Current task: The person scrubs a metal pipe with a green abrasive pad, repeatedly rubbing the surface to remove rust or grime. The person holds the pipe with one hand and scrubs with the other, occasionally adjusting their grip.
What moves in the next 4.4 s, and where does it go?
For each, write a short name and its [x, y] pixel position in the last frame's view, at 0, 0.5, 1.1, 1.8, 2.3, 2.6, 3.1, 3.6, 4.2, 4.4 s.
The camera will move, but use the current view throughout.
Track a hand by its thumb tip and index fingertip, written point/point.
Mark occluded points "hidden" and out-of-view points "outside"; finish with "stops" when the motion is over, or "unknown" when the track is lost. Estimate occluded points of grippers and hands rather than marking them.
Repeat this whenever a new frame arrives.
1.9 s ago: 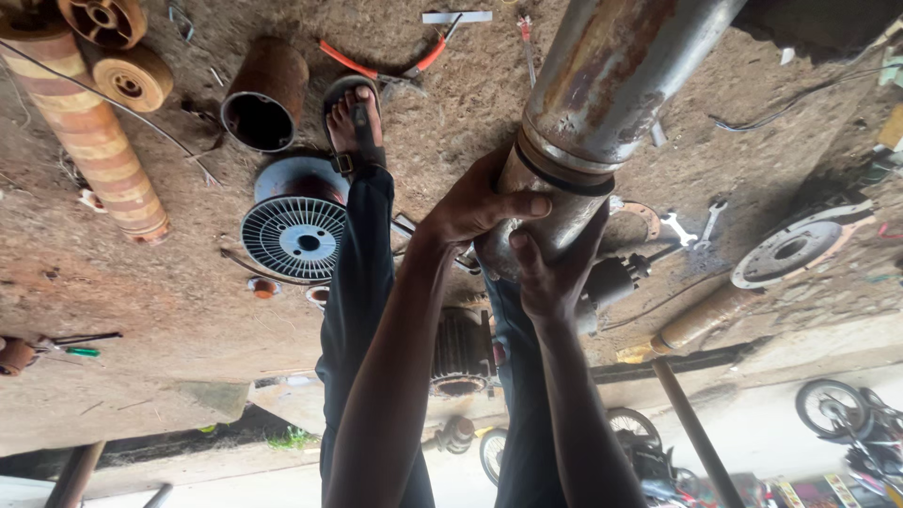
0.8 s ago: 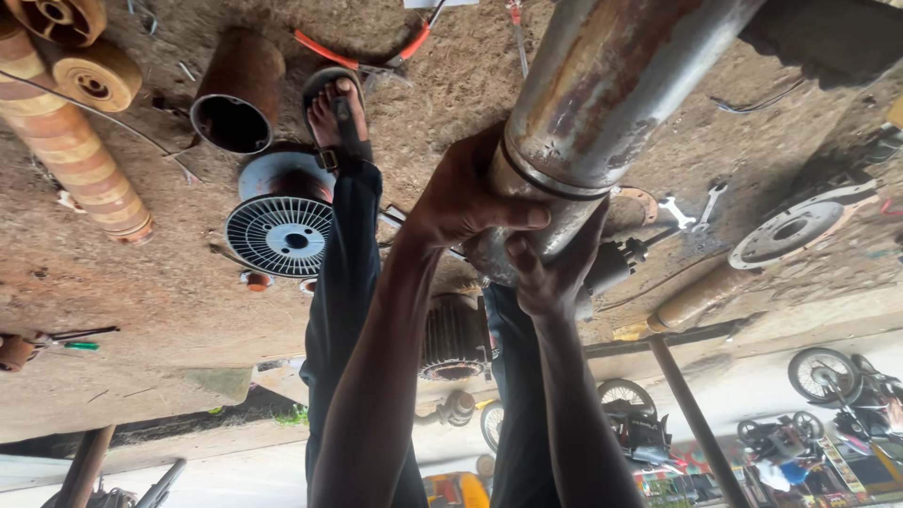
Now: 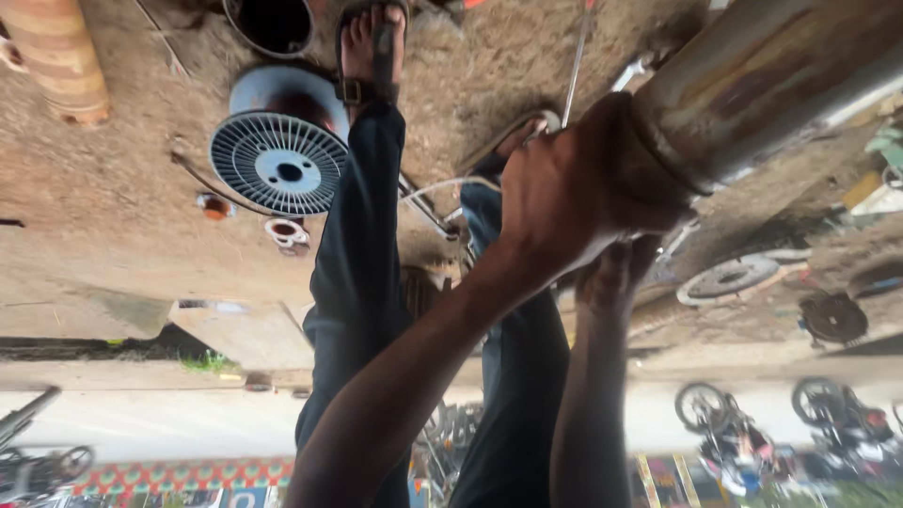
short steel cylinder (pipe end section): [635, 190] [634, 199] [622, 188] [638, 195] [621, 192] [622, 194] [644, 186] [626, 198] [605, 189] [616, 192]
left hand: [677, 227]/[625, 122] [680, 235]/[612, 127] [642, 237]/[636, 137] [668, 228]/[622, 108] [655, 239]/[659, 118] [660, 240]/[658, 129] [677, 210]/[628, 94] [657, 234]/[619, 132] [639, 236]/[643, 139] [671, 236]/[633, 145]
right hand: [618, 233]/[642, 182] [555, 206]/[596, 166] [578, 248]/[626, 173] [594, 257]/[630, 169] [556, 220]/[655, 185] [558, 229]/[658, 189] [611, 224]/[646, 170] [576, 243]/[651, 168] [566, 217]/[674, 170] [563, 214]/[643, 146]

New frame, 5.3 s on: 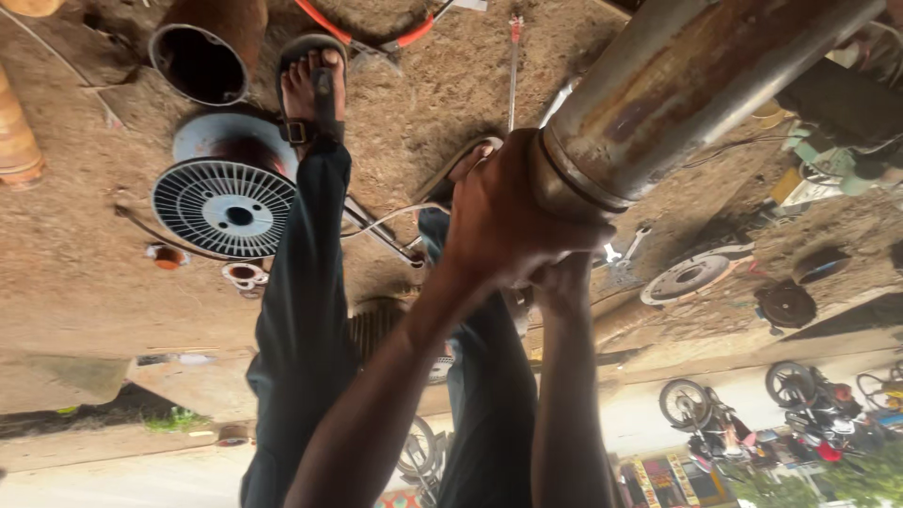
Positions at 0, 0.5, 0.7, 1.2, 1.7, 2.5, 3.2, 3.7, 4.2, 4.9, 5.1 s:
left hand: [602, 229]/[556, 133] [587, 250]/[561, 147] [588, 244]/[577, 159] [614, 232]/[542, 145] [599, 250]/[560, 147] [610, 243]/[561, 144] [580, 240]/[581, 157] [607, 240]/[542, 141] [572, 239]/[573, 144] [611, 242]/[559, 133] [577, 245]/[564, 141]
right hand: [515, 244]/[577, 171] [492, 236]/[602, 181] [508, 246]/[602, 184] [528, 237]/[582, 182] [506, 274]/[585, 189] [540, 265]/[590, 183] [497, 249]/[595, 192] [531, 253]/[561, 180] [502, 237]/[591, 192] [521, 235]/[600, 166] [491, 239]/[608, 201]

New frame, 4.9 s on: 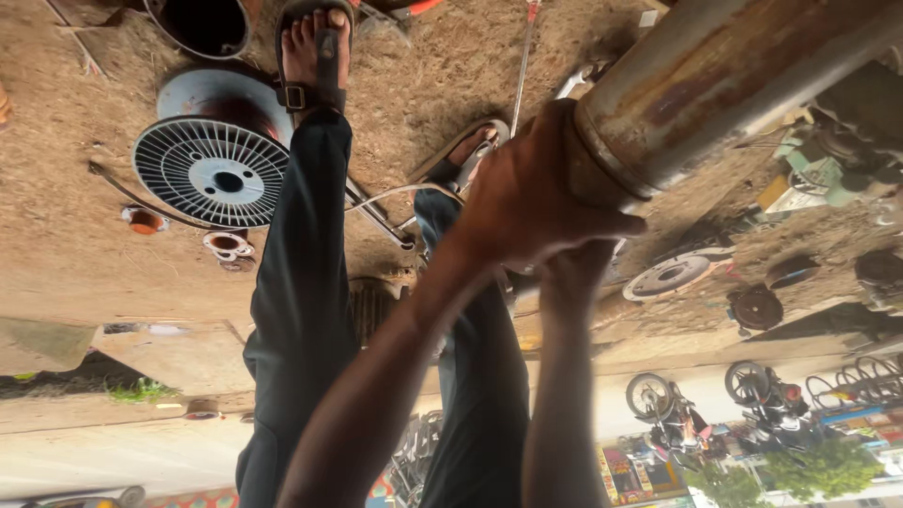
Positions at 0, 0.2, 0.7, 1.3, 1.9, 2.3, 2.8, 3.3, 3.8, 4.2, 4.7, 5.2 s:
short steel cylinder (pipe end section): [590, 190] [562, 190] [585, 193] [585, 212] [574, 199] [584, 188] [568, 184] [556, 180] [557, 207] [560, 206] stops
left hand: [628, 233]/[580, 118] [595, 234]/[583, 126] [629, 214]/[575, 112] [624, 243]/[587, 139] [603, 247]/[589, 137] [621, 244]/[565, 152] [609, 233]/[583, 145] [583, 221]/[585, 140] [575, 242]/[601, 149] [587, 241]/[592, 130] [595, 230]/[593, 140] [594, 229]/[606, 134]
right hand: [535, 221]/[615, 155] [504, 223]/[621, 192] [538, 226]/[591, 162] [563, 240]/[605, 173] [528, 217]/[608, 182] [519, 241]/[592, 166] [554, 244]/[588, 158] [518, 224]/[611, 172] [514, 231]/[590, 178] [522, 221]/[599, 173] [531, 216]/[619, 173] [521, 212]/[626, 180]

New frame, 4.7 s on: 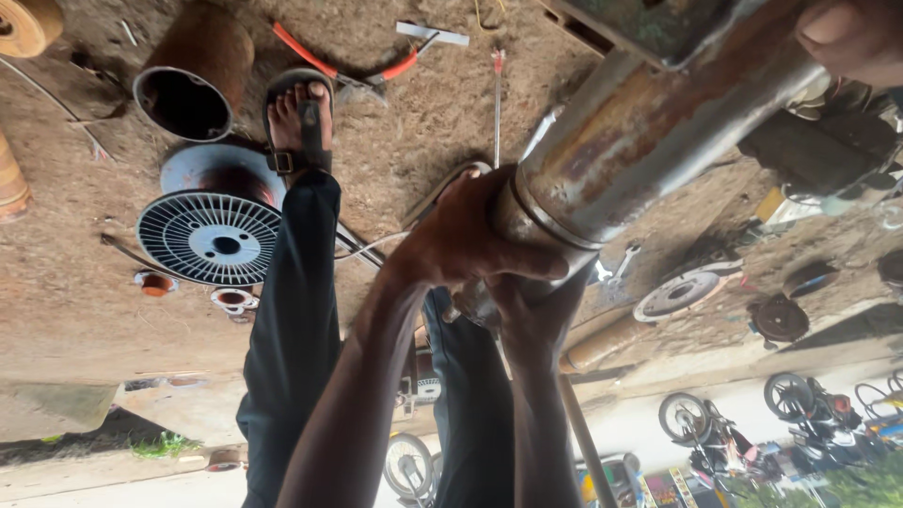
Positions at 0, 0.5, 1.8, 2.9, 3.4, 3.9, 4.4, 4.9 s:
short steel cylinder (pipe end section): [519, 254] [516, 252] [545, 236] [529, 234] [542, 238] [544, 230] [554, 238] [524, 233]
left hand: [548, 282]/[544, 193] [544, 282]/[555, 187] [591, 256]/[526, 152] [551, 273]/[547, 198] [584, 273]/[522, 183] [582, 274]/[532, 173] [596, 268]/[528, 184] [560, 262]/[536, 164]
right hand: [488, 272]/[574, 220] [480, 268]/[582, 227] [485, 270]/[555, 202] [487, 302]/[530, 215] [509, 298]/[539, 206] [470, 281]/[577, 237] [556, 253]/[543, 214] [496, 284]/[505, 217]

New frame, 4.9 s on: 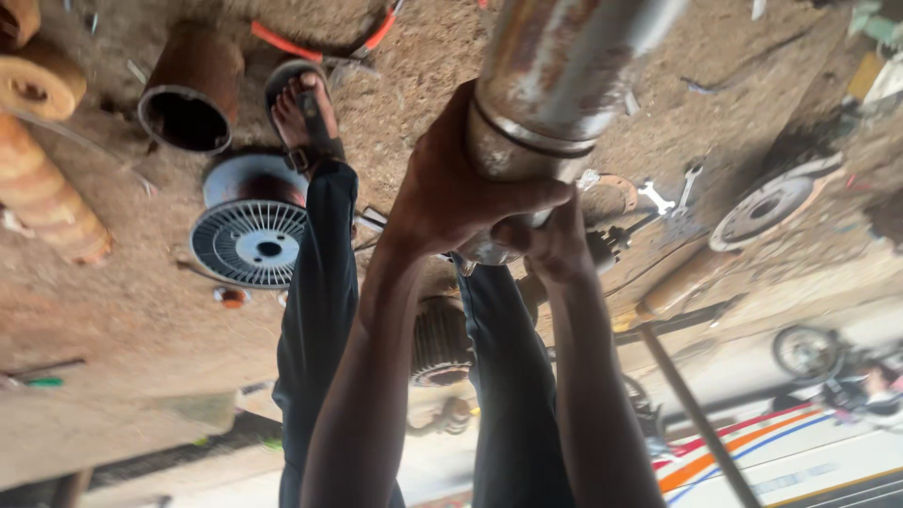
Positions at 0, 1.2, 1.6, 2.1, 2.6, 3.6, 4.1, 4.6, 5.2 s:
short steel cylinder (pipe end section): [515, 172] [512, 191] [514, 199] [487, 203] [517, 180] [509, 187] [507, 201] [511, 200] [516, 205]
left hand: [548, 195]/[510, 91] [555, 204]/[523, 104] [545, 208]/[539, 118] [458, 155]/[498, 92] [567, 238]/[477, 91] [555, 227]/[464, 91] [555, 230]/[464, 102] [563, 224]/[464, 97] [560, 245]/[472, 101]
right hand: [494, 233]/[503, 162] [546, 244]/[545, 152] [535, 235]/[527, 150] [452, 217]/[535, 143] [562, 195]/[520, 146] [549, 217]/[528, 139] [564, 210]/[552, 150] [574, 205]/[542, 148] [573, 219]/[536, 171]

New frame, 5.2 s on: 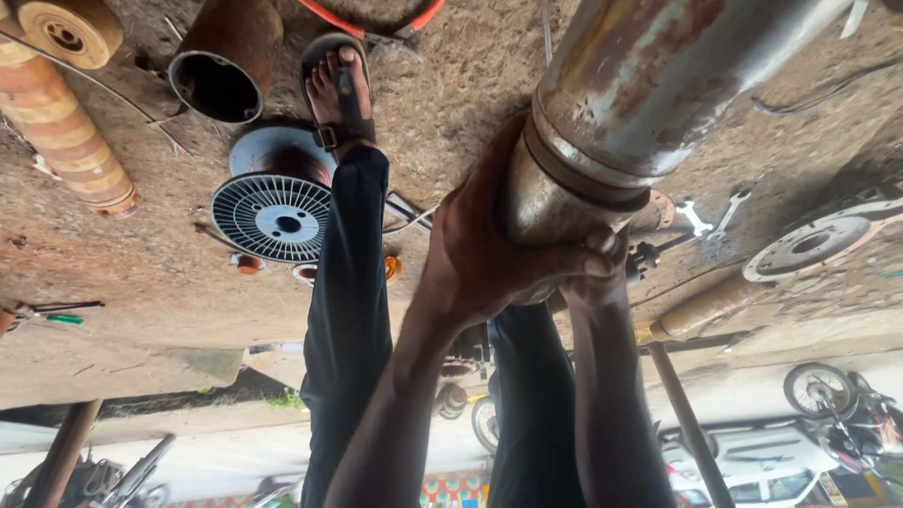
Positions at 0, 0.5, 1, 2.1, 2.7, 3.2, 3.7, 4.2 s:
short steel cylinder (pipe end section): [553, 219] [562, 235] [542, 216] [542, 218] [541, 224] [550, 212] [561, 220] [566, 225]
left hand: [599, 272]/[522, 110] [611, 260]/[531, 99] [599, 258]/[523, 94] [614, 258]/[529, 115] [601, 267]/[535, 110] [610, 258]/[535, 104] [630, 257]/[550, 123] [629, 258]/[542, 116]
right hand: [611, 238]/[576, 181] [622, 234]/[595, 175] [603, 242]/[605, 159] [579, 220]/[567, 130] [577, 231]/[595, 141] [591, 219]/[581, 130] [601, 224]/[591, 135] [612, 223]/[590, 115]

